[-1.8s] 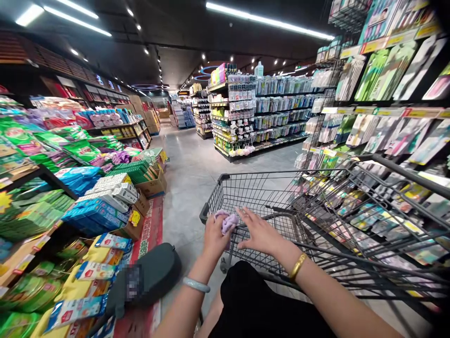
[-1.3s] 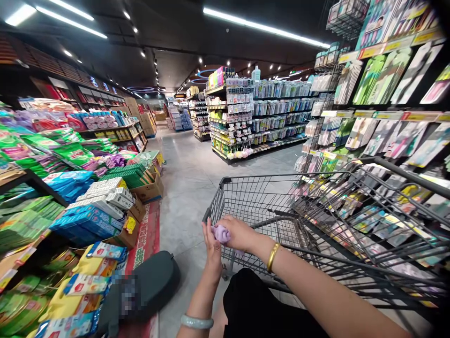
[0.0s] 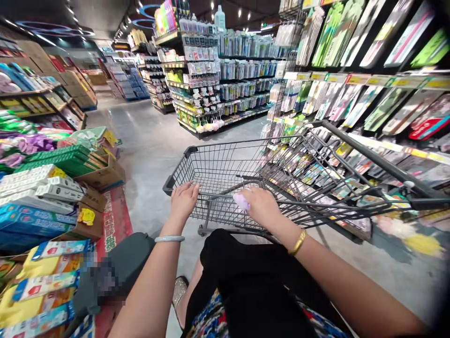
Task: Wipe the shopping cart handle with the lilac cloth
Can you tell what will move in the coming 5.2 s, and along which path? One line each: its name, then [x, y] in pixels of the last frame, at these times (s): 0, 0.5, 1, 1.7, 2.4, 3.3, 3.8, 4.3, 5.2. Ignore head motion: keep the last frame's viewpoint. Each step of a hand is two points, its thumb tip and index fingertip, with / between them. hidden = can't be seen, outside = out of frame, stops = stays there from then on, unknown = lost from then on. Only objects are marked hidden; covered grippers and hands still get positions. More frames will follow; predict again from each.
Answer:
lilac cloth: [242, 201] [277, 201] [298, 203] [302, 201] [291, 191] [281, 197] [276, 199] [278, 198] [300, 199]
dark grey wire shopping cart: [259, 186] [259, 182] [255, 181] [250, 175] [254, 178] [255, 178] [254, 181] [256, 179] [260, 178]
left hand: [198, 186]/[201, 184] [241, 187]/[238, 183] [237, 182]/[232, 188] [284, 189]/[265, 196] [278, 190]/[269, 198] [252, 183]/[242, 195] [250, 187]/[243, 195] [249, 187]/[243, 195] [280, 192]/[270, 197]
right hand: [247, 204]/[238, 194] [285, 206]/[274, 195] [305, 208]/[295, 196] [307, 201]/[301, 193] [289, 192]/[293, 182] [259, 188]/[262, 187] [258, 194]/[255, 192] [261, 194]/[260, 196] [283, 190]/[281, 193]

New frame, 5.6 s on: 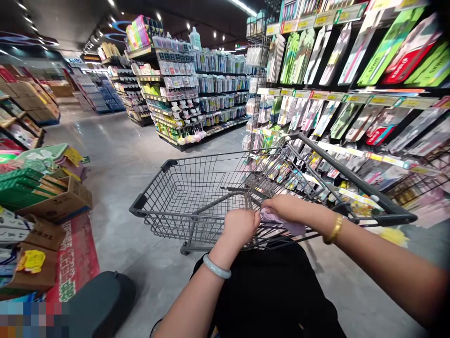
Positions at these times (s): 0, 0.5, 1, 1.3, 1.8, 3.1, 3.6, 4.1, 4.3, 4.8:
lilac cloth: [283, 222] [294, 222] [282, 209] [282, 208] [287, 218] [290, 237] [291, 251] [257, 243] [274, 242] [261, 239]
dark grey wire shopping cart: [243, 195] [246, 197] [249, 196] [250, 196] [244, 200] [247, 204] [256, 199] stops
left hand: [259, 213]/[251, 221] [258, 212]/[248, 222] [292, 215]/[276, 207] [282, 217]/[272, 224] [277, 210]/[267, 219] [288, 218]/[280, 211] [287, 261]/[290, 231] [257, 243]/[261, 241] [262, 240]/[268, 235] [246, 242]/[257, 232]
right hand: [268, 211]/[268, 214] [280, 212]/[279, 216] [289, 214]/[286, 209] [283, 216]/[283, 207] [291, 233]/[281, 228] [301, 243]/[289, 236] [308, 242]/[289, 227] [273, 211]/[278, 218] [273, 211]/[278, 218] [267, 209]/[271, 218]

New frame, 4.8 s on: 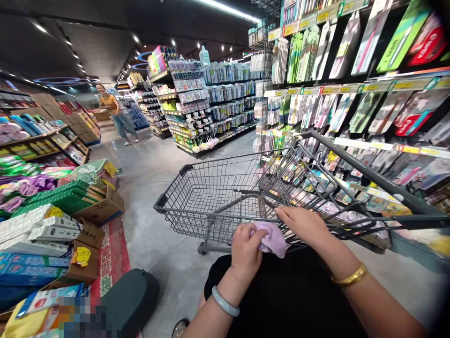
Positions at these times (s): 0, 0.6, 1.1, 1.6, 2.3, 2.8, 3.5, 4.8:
lilac cloth: [271, 238] [257, 233] [251, 232] [247, 231] [245, 249] [271, 236] [285, 222] [337, 230]
dark grey wire shopping cart: [260, 197] [253, 195] [250, 194] [251, 194] [251, 192] [251, 192] [257, 187] [281, 185]
left hand: [256, 241]/[267, 231] [243, 239]/[252, 227] [240, 236]/[248, 227] [234, 233]/[240, 226] [249, 222]/[243, 209] [258, 204]/[258, 194] [285, 216]/[278, 205] [339, 248]/[324, 205]
right hand: [276, 208]/[281, 218] [243, 212]/[252, 220] [244, 212]/[253, 219] [244, 213]/[254, 218] [236, 262]/[231, 223] [273, 215]/[266, 199] [282, 225]/[282, 210] [349, 231]/[341, 214]

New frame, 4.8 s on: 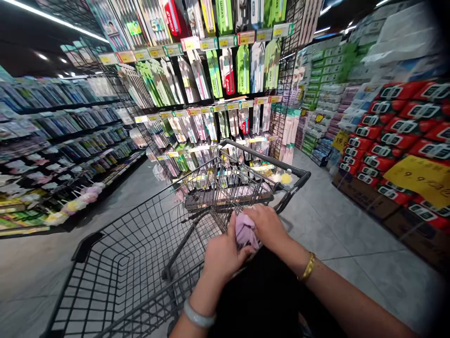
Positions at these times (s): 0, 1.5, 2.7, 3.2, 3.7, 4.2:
lilac cloth: [245, 231] [286, 195] [263, 218] [277, 207] [282, 218] [276, 223]
dark grey wire shopping cart: [184, 235] [231, 222] [225, 224] [241, 208] [266, 204] [278, 207]
left hand: [252, 246]/[230, 216] [242, 221]/[232, 230] [231, 223]/[224, 238] [250, 215]/[243, 227] [269, 212]/[260, 221] [224, 222]/[220, 243]
right hand: [251, 225]/[242, 215] [284, 189]/[278, 179] [260, 208]/[262, 209] [276, 198]/[271, 198] [280, 218]/[278, 209] [269, 225]/[270, 216]

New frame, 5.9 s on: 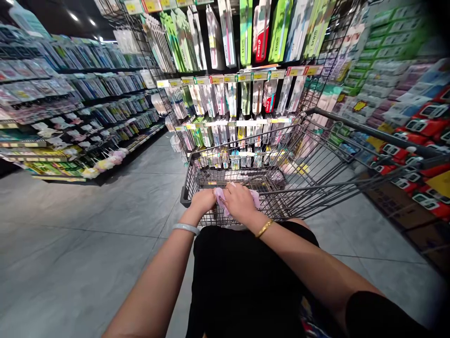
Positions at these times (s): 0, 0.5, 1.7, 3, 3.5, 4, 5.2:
lilac cloth: [232, 199] [225, 197] [230, 201] [260, 196] [270, 194] [277, 192] [265, 206]
left hand: [217, 194]/[216, 205] [202, 190]/[199, 200] [202, 190]/[205, 197] [232, 185]/[225, 195] [231, 186]/[225, 196] [258, 185]/[249, 192] [260, 189]/[253, 196]
right hand: [222, 198]/[224, 194] [215, 193]/[221, 194] [228, 201]/[222, 193] [257, 195]/[250, 187] [269, 195]/[261, 187] [278, 193]/[268, 184] [267, 208]/[257, 204]

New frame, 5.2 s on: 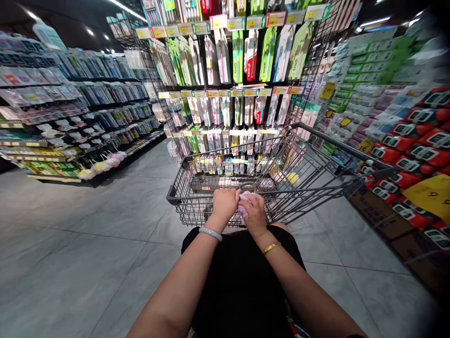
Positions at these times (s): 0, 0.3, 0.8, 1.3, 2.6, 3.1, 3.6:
lilac cloth: [245, 207] [250, 210] [260, 207] [270, 199] [297, 196] [305, 197] [315, 196]
left hand: [239, 191]/[235, 198] [240, 192]/[235, 197] [240, 193]/[235, 198] [242, 187]/[238, 190] [266, 194]/[262, 188] [265, 194]/[262, 188] [263, 196]/[262, 188]
right hand: [247, 209]/[238, 206] [252, 210]/[245, 208] [263, 212]/[255, 205] [272, 204]/[265, 197] [295, 199]/[294, 193] [305, 199]/[306, 191] [317, 197]/[320, 191]

